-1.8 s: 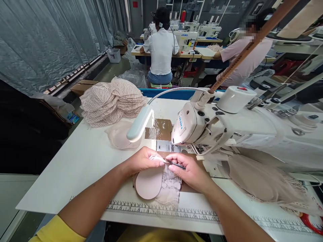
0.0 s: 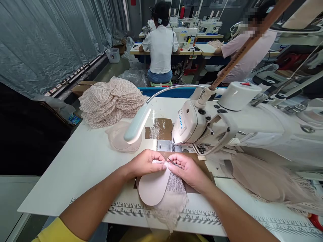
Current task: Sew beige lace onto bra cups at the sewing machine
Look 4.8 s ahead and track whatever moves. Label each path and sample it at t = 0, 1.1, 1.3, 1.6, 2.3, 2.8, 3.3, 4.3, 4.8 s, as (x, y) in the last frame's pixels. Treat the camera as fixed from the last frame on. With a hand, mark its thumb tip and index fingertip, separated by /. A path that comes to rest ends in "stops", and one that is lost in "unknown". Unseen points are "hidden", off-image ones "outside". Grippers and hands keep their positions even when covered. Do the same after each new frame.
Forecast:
beige lace bra cup: (160, 190) (157, 192) (157, 192) (157, 194) (161, 195) (164, 195) (162, 197) (163, 198) (180, 209)
beige lace bra cup: (119, 137) (119, 137) (119, 137) (119, 137) (119, 137) (119, 137) (119, 137) (136, 160) (126, 188)
black metal thread snips: (174, 163) (169, 166) (173, 167) (170, 166) (172, 165) (176, 171) (176, 167) (163, 195) (164, 161)
left hand: (168, 168)/(165, 168) (165, 169)/(160, 174) (165, 171)/(161, 174) (165, 173)/(155, 174) (152, 172)/(154, 168) (156, 182)/(152, 177) (164, 170)/(163, 171) (144, 147)/(145, 139) (151, 153)/(151, 154)
right hand: (168, 164)/(168, 164) (168, 169)/(166, 168) (168, 171)/(165, 168) (164, 168)/(164, 169) (167, 171)/(168, 169) (167, 172)/(165, 174) (171, 169)/(168, 166) (174, 191)/(169, 199) (156, 166)/(158, 166)

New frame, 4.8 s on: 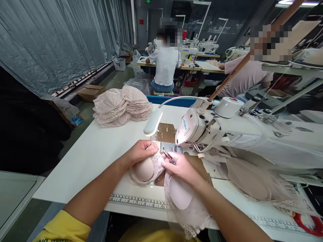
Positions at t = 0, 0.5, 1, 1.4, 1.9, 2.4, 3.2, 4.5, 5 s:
beige lace bra cup: (183, 198) (180, 190) (181, 187) (182, 187) (182, 193) (183, 192) (183, 191) (172, 195) (115, 120)
beige lace bra cup: (146, 169) (146, 177) (149, 176) (150, 177) (146, 176) (150, 175) (151, 175) (140, 196) (97, 124)
black metal thread snips: (169, 158) (170, 158) (170, 162) (170, 156) (167, 158) (171, 159) (165, 158) (195, 183) (136, 121)
left hand: (158, 150)/(157, 152) (163, 163)/(159, 164) (164, 164)/(159, 167) (166, 164)/(164, 168) (148, 161)/(147, 161) (163, 161)/(161, 161) (166, 162)/(159, 167) (148, 173)/(148, 172) (89, 121)/(92, 127)
right hand: (162, 162)/(163, 162) (165, 160)/(164, 161) (165, 164)/(163, 161) (166, 158)/(165, 156) (164, 160)/(163, 166) (164, 160)/(163, 161) (165, 159)/(165, 161) (184, 180)/(190, 188) (128, 120)/(126, 118)

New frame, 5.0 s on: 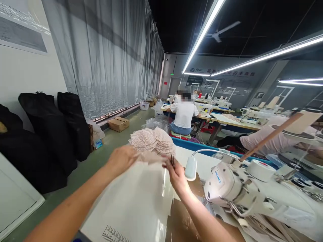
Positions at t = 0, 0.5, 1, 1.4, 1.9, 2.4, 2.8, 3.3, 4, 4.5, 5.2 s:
beige lace bra cup: (160, 159) (163, 137) (170, 137) hidden hidden hidden hidden hidden hidden hidden hidden
beige lace bra cup: (144, 157) (146, 138) (153, 139) hidden hidden hidden hidden hidden hidden hidden hidden
beige lace bra cup: hidden hidden hidden outside outside outside (158, 203) (151, 218) (151, 218) (186, 237) outside
beige lace bra cup: hidden hidden hidden hidden outside outside outside outside outside (118, 209) (118, 209)
black metal thread snips: (173, 162) (214, 205) outside outside outside outside outside outside outside outside outside
left hand: (139, 154)/(135, 159) (155, 147)/(155, 137) (155, 180)/(154, 170) outside outside outside (180, 239)/(173, 225) outside (163, 231)/(164, 215) outside outside
right hand: (168, 160)/(163, 157) (169, 152)/(166, 146) outside outside outside outside outside outside/(186, 236) outside/(203, 234) outside outside

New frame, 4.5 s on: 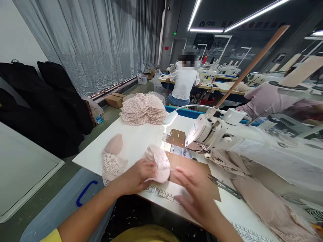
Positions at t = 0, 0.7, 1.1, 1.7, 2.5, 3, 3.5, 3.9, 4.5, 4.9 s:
beige lace bra cup: (159, 163) (248, 227) (186, 185) (178, 209) (181, 178) (184, 167) (184, 171) (172, 178) (172, 178) (175, 180)
left hand: (155, 184)/(157, 186) (179, 186)/(187, 173) (165, 239)/(179, 195) (164, 227)/(176, 220) (174, 181)/(175, 188) (168, 171)/(177, 170) (159, 202)/(144, 207) (172, 186)/(174, 177) (173, 177)/(170, 179) (177, 172)/(173, 180)
right hand: (178, 193)/(174, 175) (240, 216)/(224, 199) (183, 213)/(182, 217) (185, 208)/(185, 210) (189, 174)/(184, 183) (188, 174)/(199, 192) (193, 174)/(194, 179) (174, 183)/(175, 185) (175, 177)/(177, 183) (178, 175)/(178, 177)

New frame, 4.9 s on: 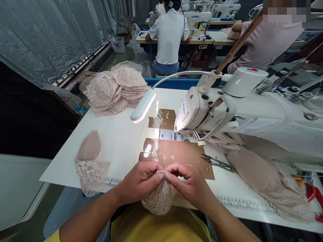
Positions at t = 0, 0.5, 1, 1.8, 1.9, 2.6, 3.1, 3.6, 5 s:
beige lace bra cup: (160, 195) (165, 193) (169, 196) (151, 139) (156, 139) (164, 152) (162, 142) (162, 139) (106, 146)
beige lace bra cup: (91, 161) (91, 161) (91, 161) (91, 161) (91, 161) (91, 161) (91, 161) (91, 161) (92, 173)
left hand: (164, 174)/(161, 182) (169, 179)/(163, 182) (175, 189)/(170, 184) (162, 141)/(160, 146) (171, 147)/(170, 150) (177, 151)/(180, 150) (173, 144)/(177, 143) (172, 143)/(179, 141) (73, 160)/(80, 161)
right hand: (167, 176)/(167, 177) (174, 170)/(170, 175) (175, 180)/(180, 186) (195, 156)/(192, 158) (191, 153)/(185, 155) (185, 154)/(177, 152) (188, 149)/(178, 146) (187, 149)/(176, 142) (180, 151)/(175, 144)

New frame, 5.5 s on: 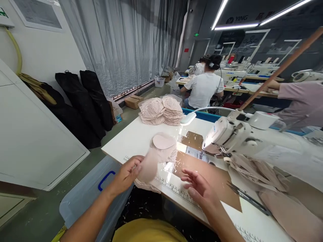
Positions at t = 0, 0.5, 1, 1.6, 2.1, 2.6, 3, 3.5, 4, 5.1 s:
beige lace bra cup: (148, 169) (209, 216) (193, 194) (190, 206) (193, 203) (194, 198) (206, 197) (193, 202) (199, 193) (188, 153)
left hand: (140, 164)/(141, 169) (173, 164)/(172, 157) (175, 198)/(184, 167) (188, 211)/(202, 186) (179, 201)/(186, 189) (172, 176)/(179, 178) (167, 191)/(166, 189) (197, 200)/(193, 195) (203, 181)/(198, 185) (195, 165)/(196, 169)
right hand: (188, 183)/(183, 170) (221, 199)/(209, 188) (197, 209)/(194, 206) (191, 201)/(189, 200) (205, 196)/(212, 198) (210, 195)/(209, 204) (221, 192)/(223, 201) (202, 190)/(203, 197) (207, 178)/(210, 186) (212, 168)/(201, 165)

